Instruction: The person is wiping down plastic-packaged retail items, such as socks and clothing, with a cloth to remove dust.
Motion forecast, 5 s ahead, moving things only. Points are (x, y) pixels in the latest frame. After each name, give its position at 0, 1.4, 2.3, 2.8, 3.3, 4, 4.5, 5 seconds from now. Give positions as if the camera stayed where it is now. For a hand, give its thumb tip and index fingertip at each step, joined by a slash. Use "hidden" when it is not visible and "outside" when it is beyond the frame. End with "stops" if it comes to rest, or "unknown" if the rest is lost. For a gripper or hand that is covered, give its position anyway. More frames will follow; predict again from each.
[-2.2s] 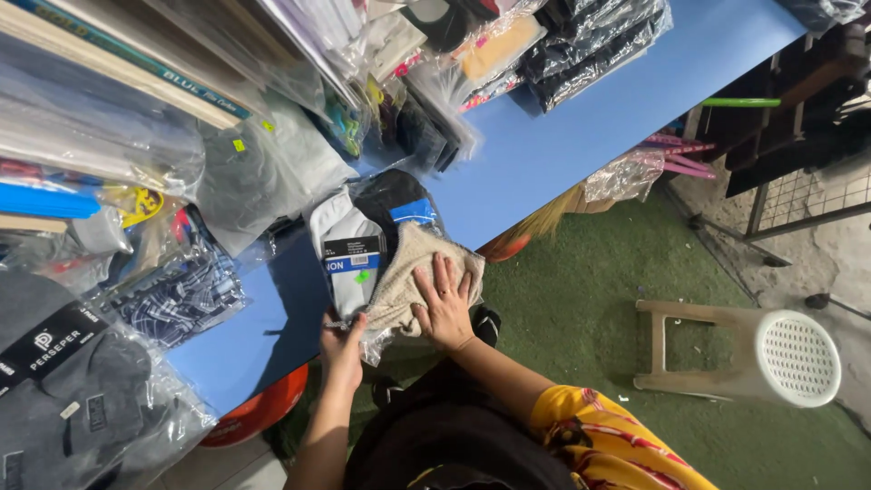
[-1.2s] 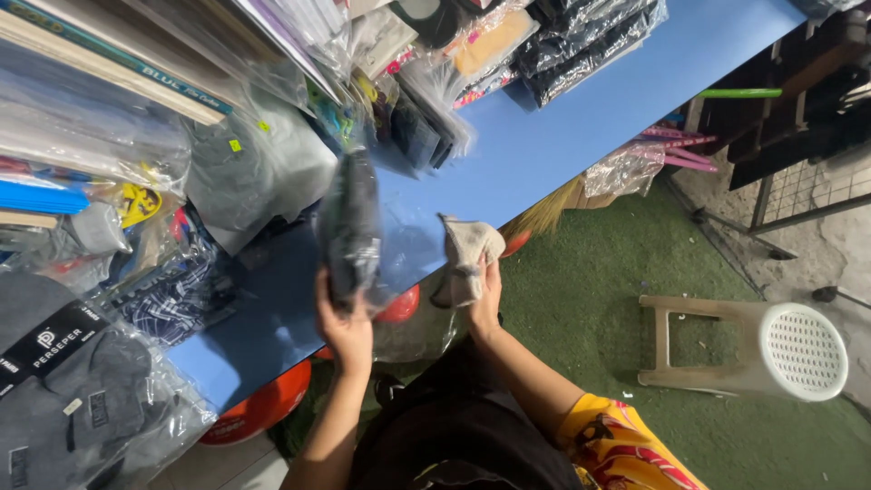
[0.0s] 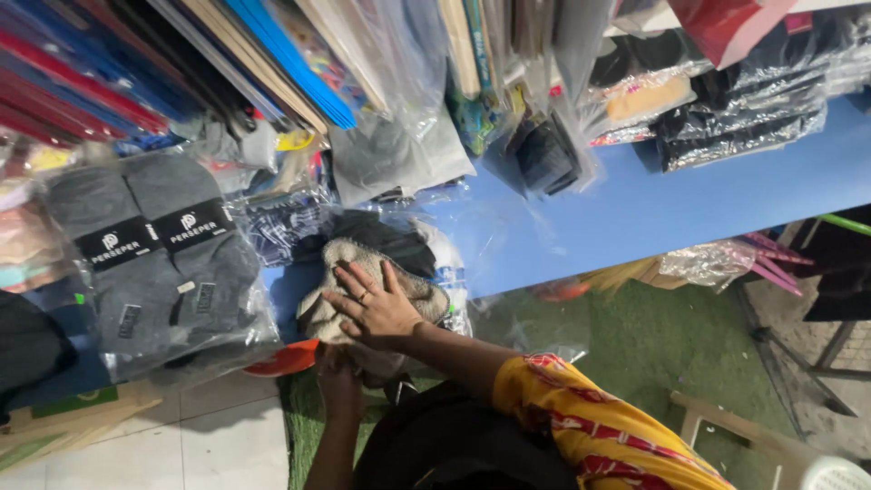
beige wiping cloth: (365, 289) (458, 277) (505, 331) (508, 244) (504, 305) (518, 353) (648, 214) (654, 230)
clear bag of black and white socks: (385, 279) (384, 288) (384, 295) (381, 304) (365, 304) (350, 296) (358, 294) (357, 295)
left hand: (343, 348)/(342, 335) (413, 337)/(453, 331) (420, 352)/(428, 339) (444, 374)/(458, 367) (463, 365)/(479, 354) (443, 359)/(458, 347) (486, 389)/(449, 351) (460, 391)/(448, 372)
right hand: (342, 329)/(324, 293) (438, 297)/(440, 260) (490, 316)/(467, 290) (468, 267)/(463, 242) (471, 323)/(456, 307) (488, 375)/(462, 347) (621, 237)/(615, 215) (524, 262)/(516, 217)

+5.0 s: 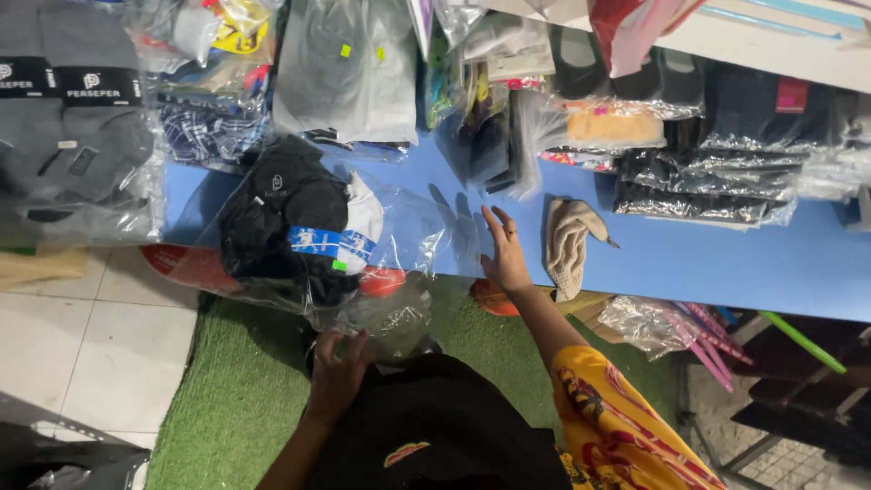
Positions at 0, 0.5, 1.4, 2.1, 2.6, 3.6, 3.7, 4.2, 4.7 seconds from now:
clear bag of black and white socks: (302, 227) (295, 221) (349, 188) (375, 239) (386, 209) (378, 194) stops
left hand: (371, 357)/(363, 332) (317, 338)/(327, 303) (215, 225)/(206, 212) (302, 321)/(298, 312) (363, 208)/(336, 185) (285, 163)/(272, 156) (282, 168)/(271, 160) (280, 191)/(276, 178) (268, 184)/(267, 184)
right hand: (478, 257)/(483, 208) (460, 218)/(429, 168) (489, 208)/(487, 198) (483, 249)/(481, 245) (415, 153)/(438, 140) (491, 174)/(496, 178) (489, 171)/(494, 173) (490, 159)/(494, 167) (484, 188)/(490, 187)

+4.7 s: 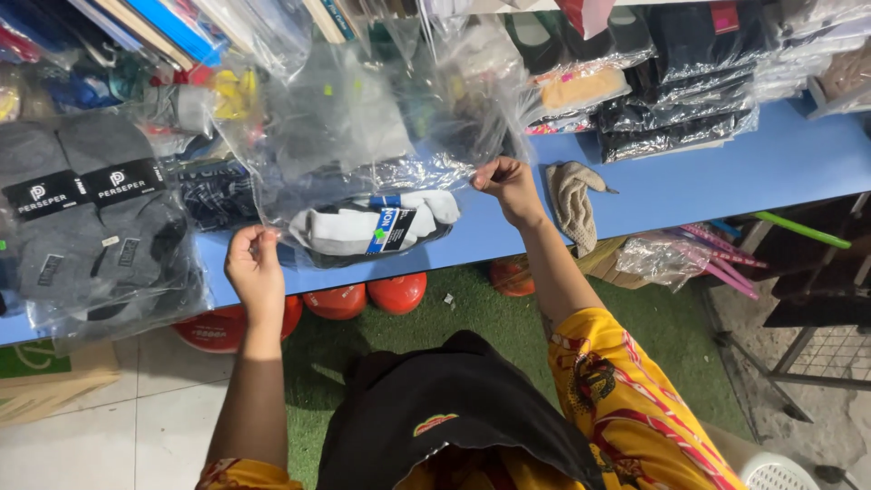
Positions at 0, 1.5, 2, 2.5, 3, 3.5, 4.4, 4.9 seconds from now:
beige wiping cloth: (573, 200) (573, 200) (573, 200) (573, 200) (573, 200) (573, 200) (591, 205) (438, 191)
clear bag of black and white socks: (374, 215) (392, 251) (399, 256) (420, 257) (66, 205) (87, 181) (143, 212) (143, 212)
frosted pouch with dark garment: (336, 116) (336, 116) (336, 116) (336, 116) (336, 116) (336, 116) (371, 116) (410, 224)
left hand: (271, 230)/(270, 230) (342, 285)/(331, 296) (350, 246)/(334, 250) (429, 312)/(439, 285) (207, 296)/(197, 304) (192, 286)/(202, 256) (373, 184)/(381, 182) (383, 300)/(387, 288)
right hand: (474, 180)/(479, 177) (463, 241)/(472, 259) (444, 245)/(416, 227) (504, 193)/(468, 225) (196, 178)/(206, 155) (314, 203)/(315, 175) (572, 225)/(578, 214) (429, 268)/(425, 243)

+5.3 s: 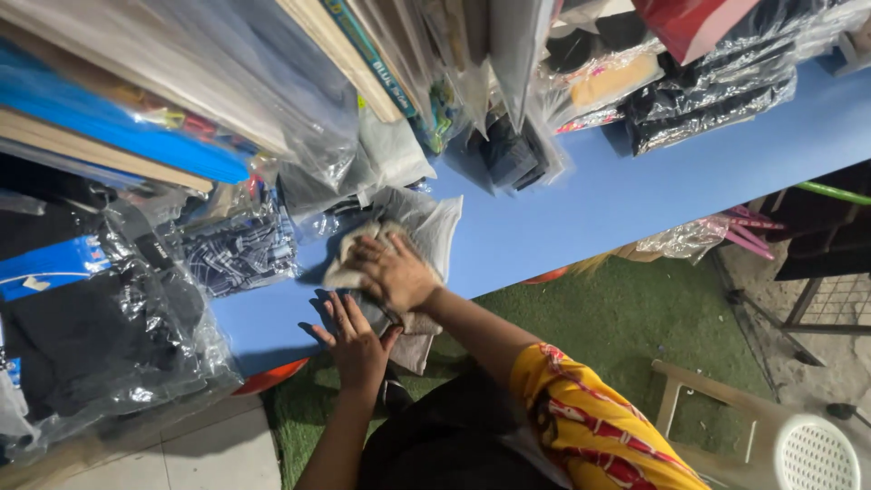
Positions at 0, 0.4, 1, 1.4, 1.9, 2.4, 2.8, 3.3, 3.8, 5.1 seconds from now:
beige wiping cloth: (367, 261) (398, 230) (436, 233) (389, 308) (420, 368) (393, 249) (466, 199) (458, 277) (437, 379) (477, 360)
frosted pouch with dark garment: (401, 272) (398, 281) (409, 282) (408, 279) (408, 275) (413, 283) (416, 278) (416, 260) (431, 256) (411, 262)
left hand: (396, 332)/(345, 298) (401, 328)/(345, 295) (389, 273)/(353, 247) (441, 252)/(445, 220) (439, 246)/(443, 209) (399, 310)/(376, 283) (395, 287)/(378, 251) (393, 253)/(396, 243) (408, 313)/(401, 249) (311, 241)/(315, 239)
right hand: (361, 283)/(349, 257) (398, 238)/(386, 211) (440, 258)/(441, 212) (361, 313)/(353, 268) (393, 401)/(373, 394) (363, 275)/(347, 250) (470, 228)/(453, 200) (435, 324)/(419, 300) (428, 399)/(412, 378) (456, 371)/(448, 339)

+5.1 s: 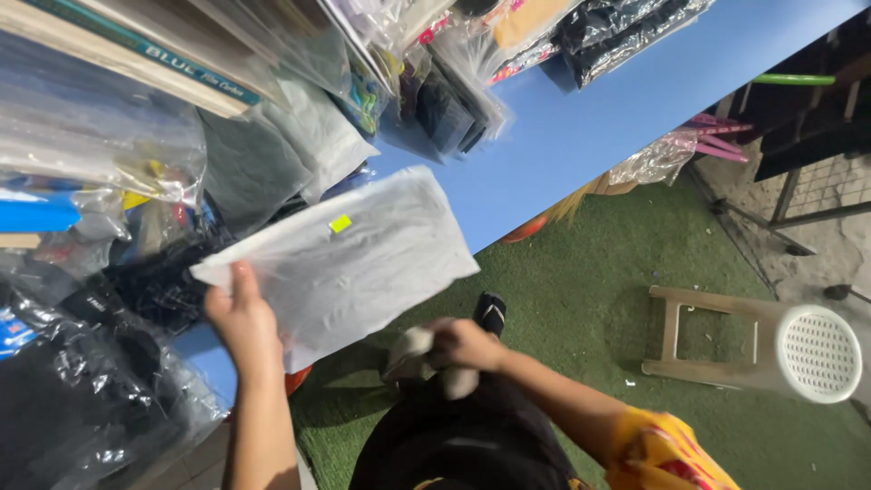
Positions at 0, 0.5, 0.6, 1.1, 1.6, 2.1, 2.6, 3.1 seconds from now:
beige wiping cloth: (426, 358) (328, 253) (331, 248) (414, 202) (359, 246) (379, 218) (298, 254) (342, 289)
frosted pouch with dark garment: (347, 265) (379, 260) (382, 258) (365, 266) (370, 270) (372, 266) (367, 270) (373, 280)
left hand: (240, 263)/(248, 259) (343, 287)/(318, 253) (339, 283)/(309, 252) (329, 276)/(310, 249) (348, 263)/(352, 257) (401, 246)/(387, 218) (311, 281)/(299, 256) (314, 302)/(351, 310)
right hand: (432, 360)/(420, 329) (303, 309)/(294, 268) (309, 297)/(298, 261) (422, 230)/(422, 207) (378, 258)/(354, 243) (412, 264)/(408, 236) (412, 265)/(404, 235) (348, 327)/(340, 277)

